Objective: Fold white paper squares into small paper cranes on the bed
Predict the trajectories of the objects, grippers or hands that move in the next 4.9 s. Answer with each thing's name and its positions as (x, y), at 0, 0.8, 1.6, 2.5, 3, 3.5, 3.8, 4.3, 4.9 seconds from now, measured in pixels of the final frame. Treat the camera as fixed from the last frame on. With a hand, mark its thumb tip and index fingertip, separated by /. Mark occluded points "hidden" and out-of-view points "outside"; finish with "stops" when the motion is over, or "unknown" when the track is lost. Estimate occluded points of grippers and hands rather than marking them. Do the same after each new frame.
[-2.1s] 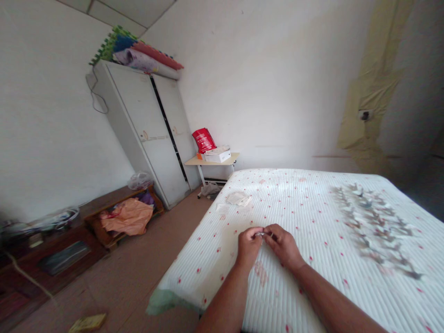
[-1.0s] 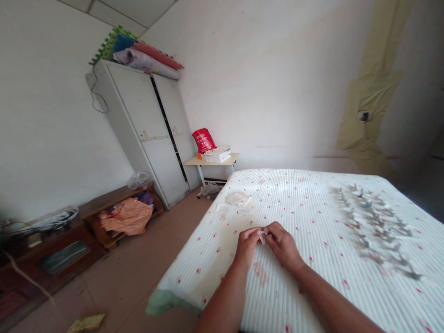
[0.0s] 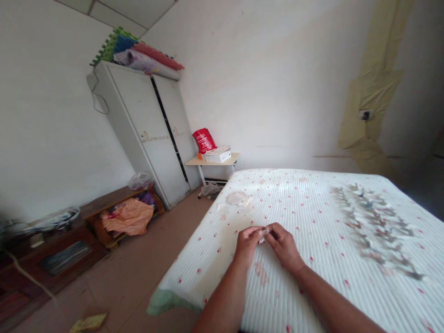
left hand: (262, 231)/(265, 228) (263, 235)/(263, 226) (260, 233)/(259, 224) (263, 235)/(265, 229) (263, 237)/(263, 228) (264, 238)/(264, 226) (267, 241)/(265, 226) (267, 238)/(268, 231) (263, 232)/(263, 227)
right hand: (266, 233)/(266, 235) (266, 233)/(264, 234) (267, 234)/(267, 233) (266, 234)/(269, 221) (264, 236)/(265, 229) (264, 235)/(266, 237) (268, 231)/(269, 237) (268, 229)/(270, 237) (267, 230)/(266, 231)

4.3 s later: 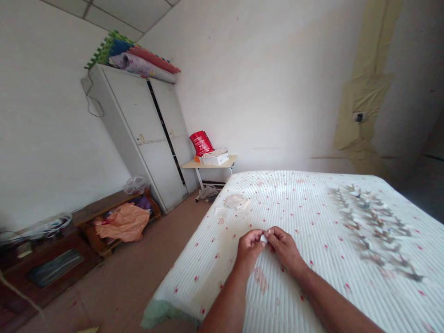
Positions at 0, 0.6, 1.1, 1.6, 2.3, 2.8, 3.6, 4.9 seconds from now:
left hand: (266, 241)/(267, 235) (262, 236)/(261, 231) (263, 237)/(263, 237) (263, 238)/(264, 239) (266, 240)/(265, 242) (263, 237)/(258, 230) (262, 239)/(263, 243) (262, 240)/(262, 239)

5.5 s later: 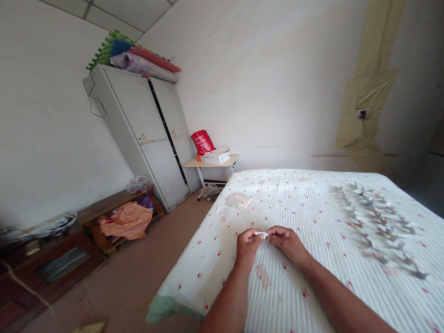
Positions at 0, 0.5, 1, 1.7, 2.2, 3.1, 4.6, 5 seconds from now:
small folded white paper: (262, 235) (261, 233) (263, 236) (264, 239) (274, 250) (276, 250) (277, 248) (279, 247)
left hand: (263, 237)/(263, 236) (262, 235)/(262, 235) (263, 237)/(263, 236) (263, 242)/(267, 240) (269, 253)/(272, 259) (273, 261)/(279, 259) (272, 263)/(281, 262) (273, 263)/(281, 263)
right hand: (268, 236)/(267, 239) (269, 234)/(269, 235) (270, 234)/(271, 239) (274, 239)/(274, 242) (284, 253)/(281, 260) (282, 245)/(277, 247) (285, 245)/(279, 243) (285, 246)/(280, 242)

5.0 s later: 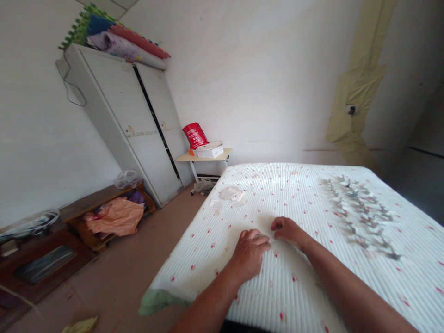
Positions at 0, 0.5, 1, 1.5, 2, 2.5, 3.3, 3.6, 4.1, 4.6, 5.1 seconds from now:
left hand: (265, 253)/(273, 252) (264, 253)/(272, 252) (263, 252)/(272, 249) (258, 249)/(266, 245) (260, 246)/(265, 244) (263, 245)/(263, 244) (262, 246)/(264, 250) (262, 245)/(265, 249) (262, 245)/(264, 249) (262, 246)/(264, 249) (261, 246)/(260, 239)
right hand: (277, 236)/(272, 232) (283, 237)/(274, 233) (280, 236)/(272, 234) (277, 240)/(271, 246) (274, 231)/(264, 229) (267, 235)/(260, 238) (272, 232)/(264, 233) (267, 232)/(263, 230) (271, 231)/(266, 229) (267, 235)/(264, 231) (269, 238)/(261, 235)

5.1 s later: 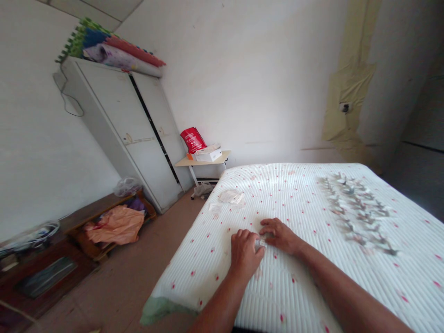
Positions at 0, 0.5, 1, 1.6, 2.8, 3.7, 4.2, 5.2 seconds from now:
left hand: (261, 248)/(260, 241) (255, 246)/(262, 244) (256, 250)/(264, 249) (256, 250)/(265, 249) (254, 250)/(264, 248) (256, 248)/(258, 244) stops
right hand: (268, 239)/(260, 237) (269, 238)/(264, 240) (266, 240)/(264, 237) (273, 236)/(269, 239) (275, 233)/(268, 234) (274, 241)/(266, 238) stops

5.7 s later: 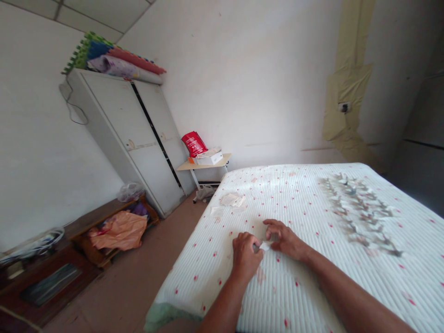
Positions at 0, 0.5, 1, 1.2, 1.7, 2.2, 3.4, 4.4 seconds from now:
left hand: (258, 250)/(258, 248) (258, 250)/(258, 248) (258, 251)/(259, 248) (260, 251)/(260, 247) (257, 249)/(260, 247) (256, 248)/(257, 235) (257, 244)/(258, 231) (256, 242)/(261, 239)
right hand: (277, 246)/(269, 241) (277, 247)/(269, 244) (272, 247)/(270, 247) (272, 247)/(270, 246) (270, 245)/(271, 245) (266, 244)/(267, 246) (266, 237)/(265, 236) (265, 235)/(266, 243)

